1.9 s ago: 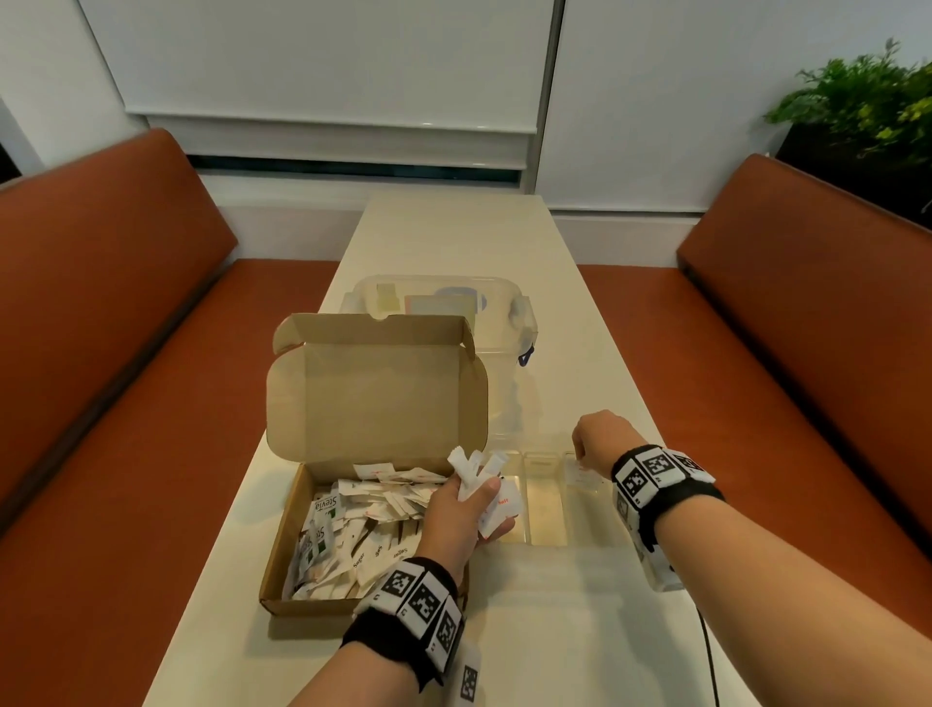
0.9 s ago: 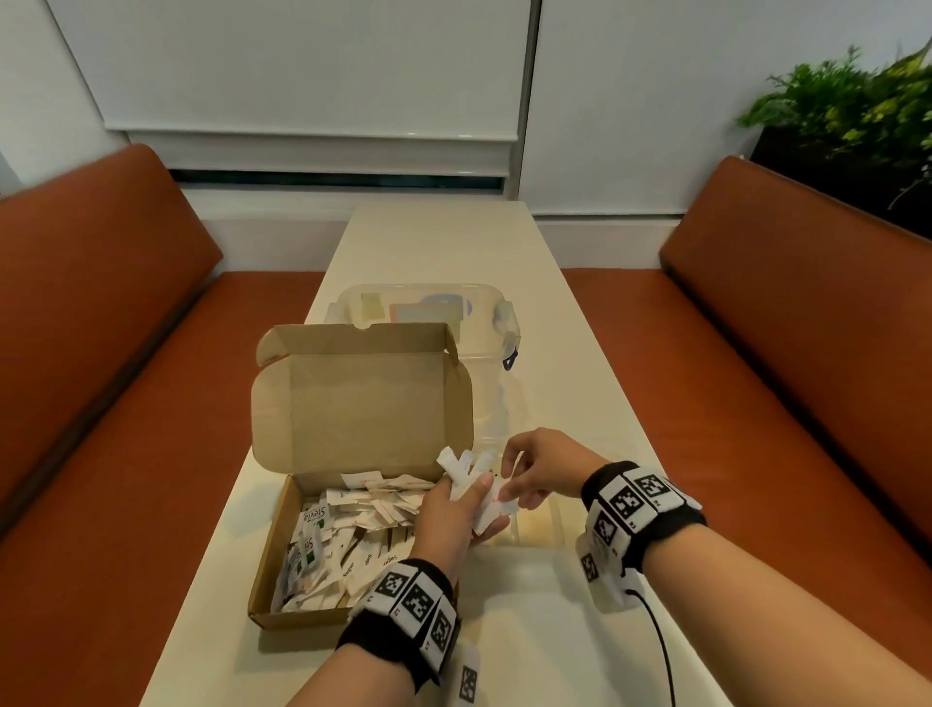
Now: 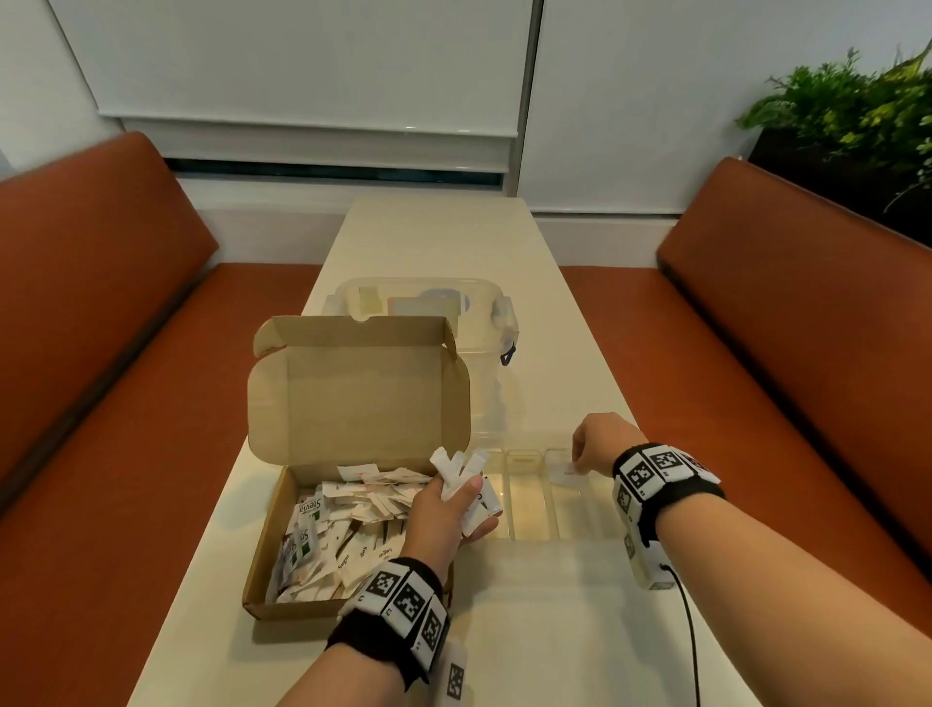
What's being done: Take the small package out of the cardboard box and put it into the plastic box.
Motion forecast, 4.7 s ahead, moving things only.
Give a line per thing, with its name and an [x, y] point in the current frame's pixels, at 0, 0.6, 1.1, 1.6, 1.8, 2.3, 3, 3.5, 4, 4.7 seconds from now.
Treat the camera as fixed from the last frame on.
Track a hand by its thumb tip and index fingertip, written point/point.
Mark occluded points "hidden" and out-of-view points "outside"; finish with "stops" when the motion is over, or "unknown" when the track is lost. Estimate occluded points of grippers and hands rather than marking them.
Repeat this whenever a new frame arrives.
white packet with red print: hidden hidden hidden hidden [487, 493] [494, 495] [569, 464] [564, 473] [563, 472] hidden
left hand: [479, 474]/[478, 467] [480, 475]/[476, 463] [480, 475]/[479, 464] [478, 449]/[490, 457] [466, 446]/[494, 461] [477, 457]/[485, 469] [474, 468]/[483, 470] [474, 467]/[483, 468] [475, 468]/[483, 469] [476, 459]/[491, 469]
right hand: [582, 465]/[580, 463] [588, 459]/[581, 461] [551, 456]/[567, 453] [471, 496]/[480, 469] [476, 498]/[483, 474] [503, 479]/[505, 478] [582, 446]/[577, 444] [581, 451]/[570, 461] [580, 451]/[569, 458] [472, 498]/[480, 477]

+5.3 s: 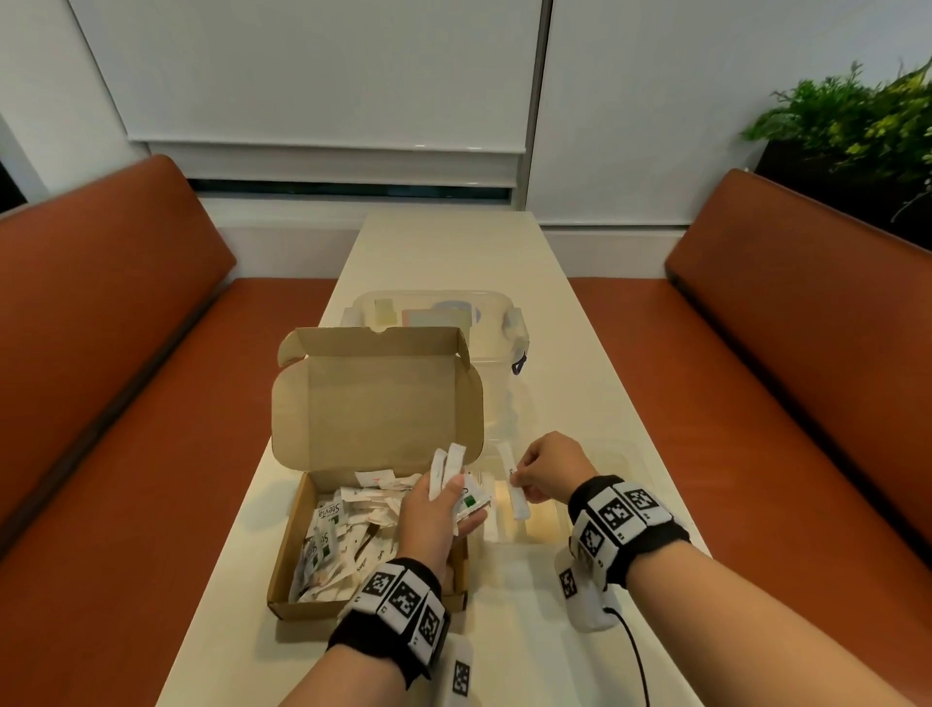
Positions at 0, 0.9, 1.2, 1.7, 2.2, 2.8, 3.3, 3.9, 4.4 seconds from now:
bunch of white packets: [456, 481] [430, 488] [441, 489] [452, 481] [470, 484] [502, 492] [505, 494] stops
narrow white stick packet: [513, 481] [490, 504] [490, 505] [490, 526] hidden hidden hidden hidden hidden
white and green Stevia packet: [472, 497] [444, 506] [454, 507] [473, 503] [519, 479] [635, 496] [625, 498] [616, 514] [616, 517]
left hand: [459, 476]/[460, 461] [434, 486]/[442, 477] [444, 485]/[449, 475] [456, 477]/[461, 466] [478, 478]/[481, 466] [511, 487]/[512, 479] [511, 489]/[517, 484] [510, 490]/[518, 488] [511, 495]/[520, 493]
right hand: [514, 479]/[517, 481] [510, 478]/[503, 483] [507, 491]/[502, 493] [465, 495]/[478, 490] [534, 465]/[526, 459] [653, 480]/[635, 480] [629, 490]/[626, 484] [633, 493]/[623, 495] [627, 517]/[607, 497]

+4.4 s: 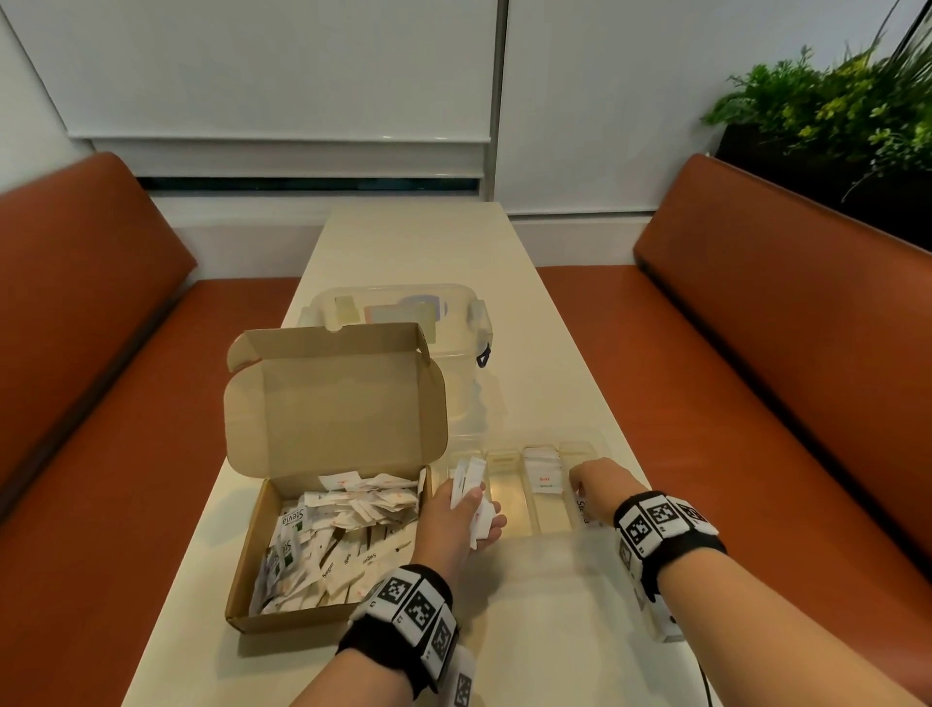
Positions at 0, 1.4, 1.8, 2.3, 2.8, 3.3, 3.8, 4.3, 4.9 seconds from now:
bunch of white packets: [473, 494] [436, 481] [429, 482] [441, 492] [443, 490] [446, 490] [435, 478] [432, 489] [439, 489]
white packet with red print: hidden [457, 496] [464, 480] [540, 464] [543, 474] [541, 477] hidden hidden hidden
white pepper packet: hidden hidden hidden hidden hidden hidden [457, 489] [499, 450] [500, 464]
left hand: [476, 489]/[486, 487] [442, 472]/[441, 461] [439, 480]/[438, 465] [443, 487]/[446, 472] [445, 486]/[447, 467] [447, 487]/[448, 468] [444, 473]/[442, 457] [439, 485]/[440, 472] [445, 489]/[450, 475]
right hand: [594, 503]/[575, 484] [453, 514]/[467, 486] [473, 484]/[476, 468] [559, 451]/[544, 446] [551, 460]/[543, 460] [550, 468]/[546, 468] [448, 493]/[458, 480] [494, 443]/[478, 444] [508, 441]/[503, 444]

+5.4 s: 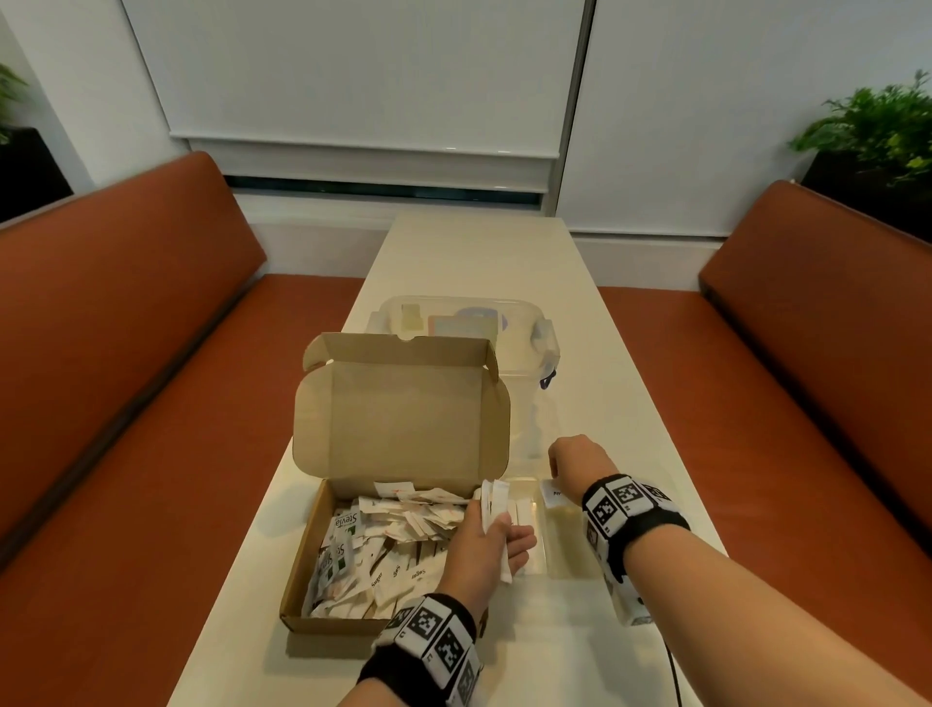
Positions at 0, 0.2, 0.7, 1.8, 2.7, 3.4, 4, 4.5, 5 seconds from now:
bunch of white packets: [497, 512] [497, 512] [500, 492] [491, 513] stops
white pepper packet: hidden hidden [540, 513] [556, 490] [558, 501] hidden hidden hidden hidden
white pepper packet: hidden hidden hidden [524, 530] [525, 530] [564, 495] [557, 504] stops
left hand: [501, 512]/[509, 497] [504, 514]/[513, 501] [521, 485]/[527, 492] [506, 521]/[510, 509] [506, 522]/[512, 516] stops
right hand: [564, 469]/[559, 469] [562, 467]/[557, 466] [539, 504]/[537, 498] [564, 460]/[557, 460] [529, 482]/[537, 484] [566, 480]/[568, 479] [565, 481]/[565, 475] stops

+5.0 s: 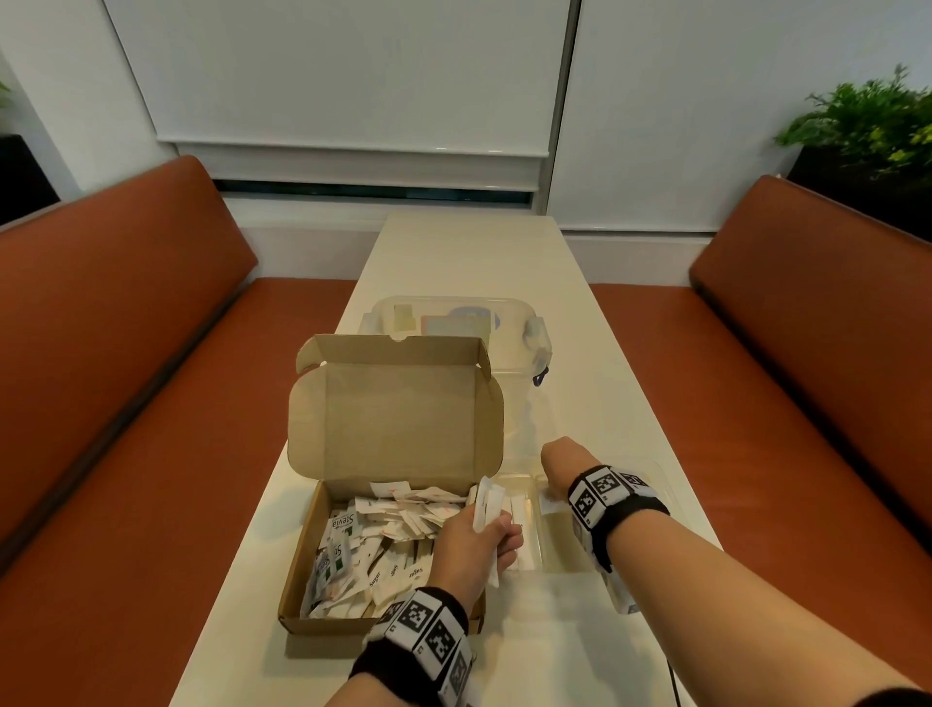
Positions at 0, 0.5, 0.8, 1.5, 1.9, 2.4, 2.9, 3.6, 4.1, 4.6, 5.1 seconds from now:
narrow white stick packet: hidden hidden [505, 512] [522, 524] [518, 532] [512, 541] [516, 541] [512, 547] [508, 541] stops
narrow white stick packet: hidden hidden hidden [445, 488] [444, 489] [451, 486] [455, 484] [454, 487] [473, 501] [526, 507] [536, 525]
left hand: [503, 516]/[509, 515] [492, 497]/[509, 507] [507, 494]/[521, 499] [454, 487]/[475, 507] [454, 490]/[474, 510] [460, 483]/[481, 507] [462, 481]/[485, 505] [455, 483]/[482, 510] [458, 485]/[495, 514] [519, 504]/[521, 504] [491, 528]/[479, 528]
right hand: [555, 474]/[554, 470] [516, 473]/[521, 478] [504, 483]/[514, 486] [529, 484]/[524, 485] [512, 509]/[519, 496] [512, 523]/[518, 514] [515, 506]/[517, 504] [514, 510]/[514, 520] [515, 498]/[504, 507] [526, 505]/[534, 507] [544, 501]/[544, 490]

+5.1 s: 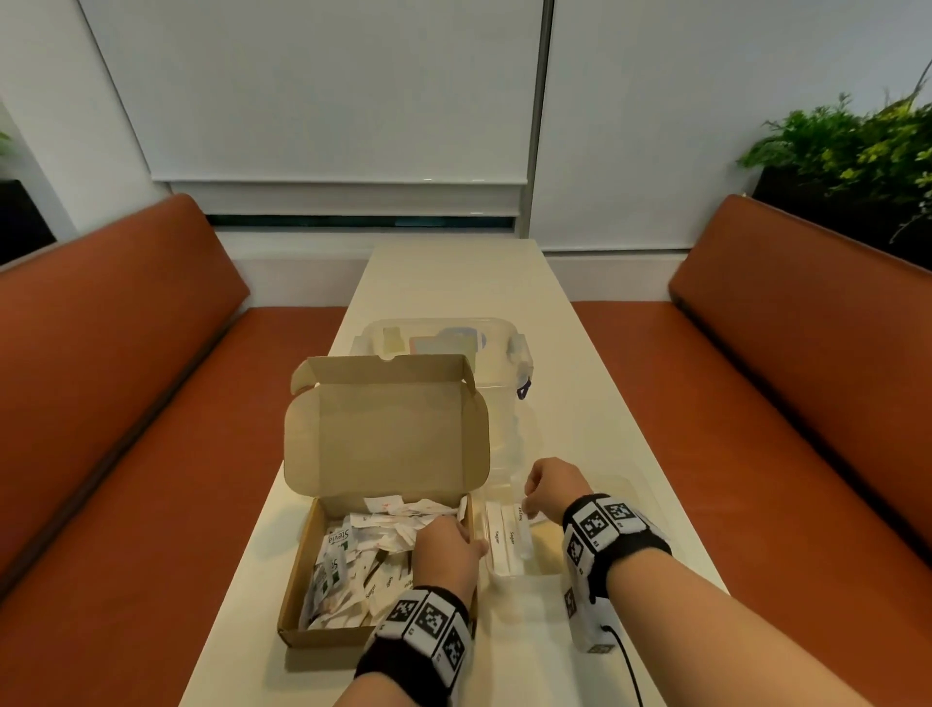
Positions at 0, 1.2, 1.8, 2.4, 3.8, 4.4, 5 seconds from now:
narrow white stick packet: [523, 531] [500, 544] [502, 535] [504, 526] stops
small handful of white packets: hidden hidden hidden hidden [381, 492] [328, 513] [327, 518]
left hand: [480, 536]/[469, 536] [481, 538]/[468, 539] [391, 509]/[389, 522] [334, 538]/[344, 539] [386, 463]/[391, 475] [336, 511]/[343, 500] [338, 518]/[342, 498]
right hand: [530, 507]/[530, 497] [514, 512]/[513, 519] [436, 501]/[436, 510] [398, 557]/[386, 527] [380, 506]/[377, 470] [406, 599]/[402, 542] [406, 595]/[408, 565]

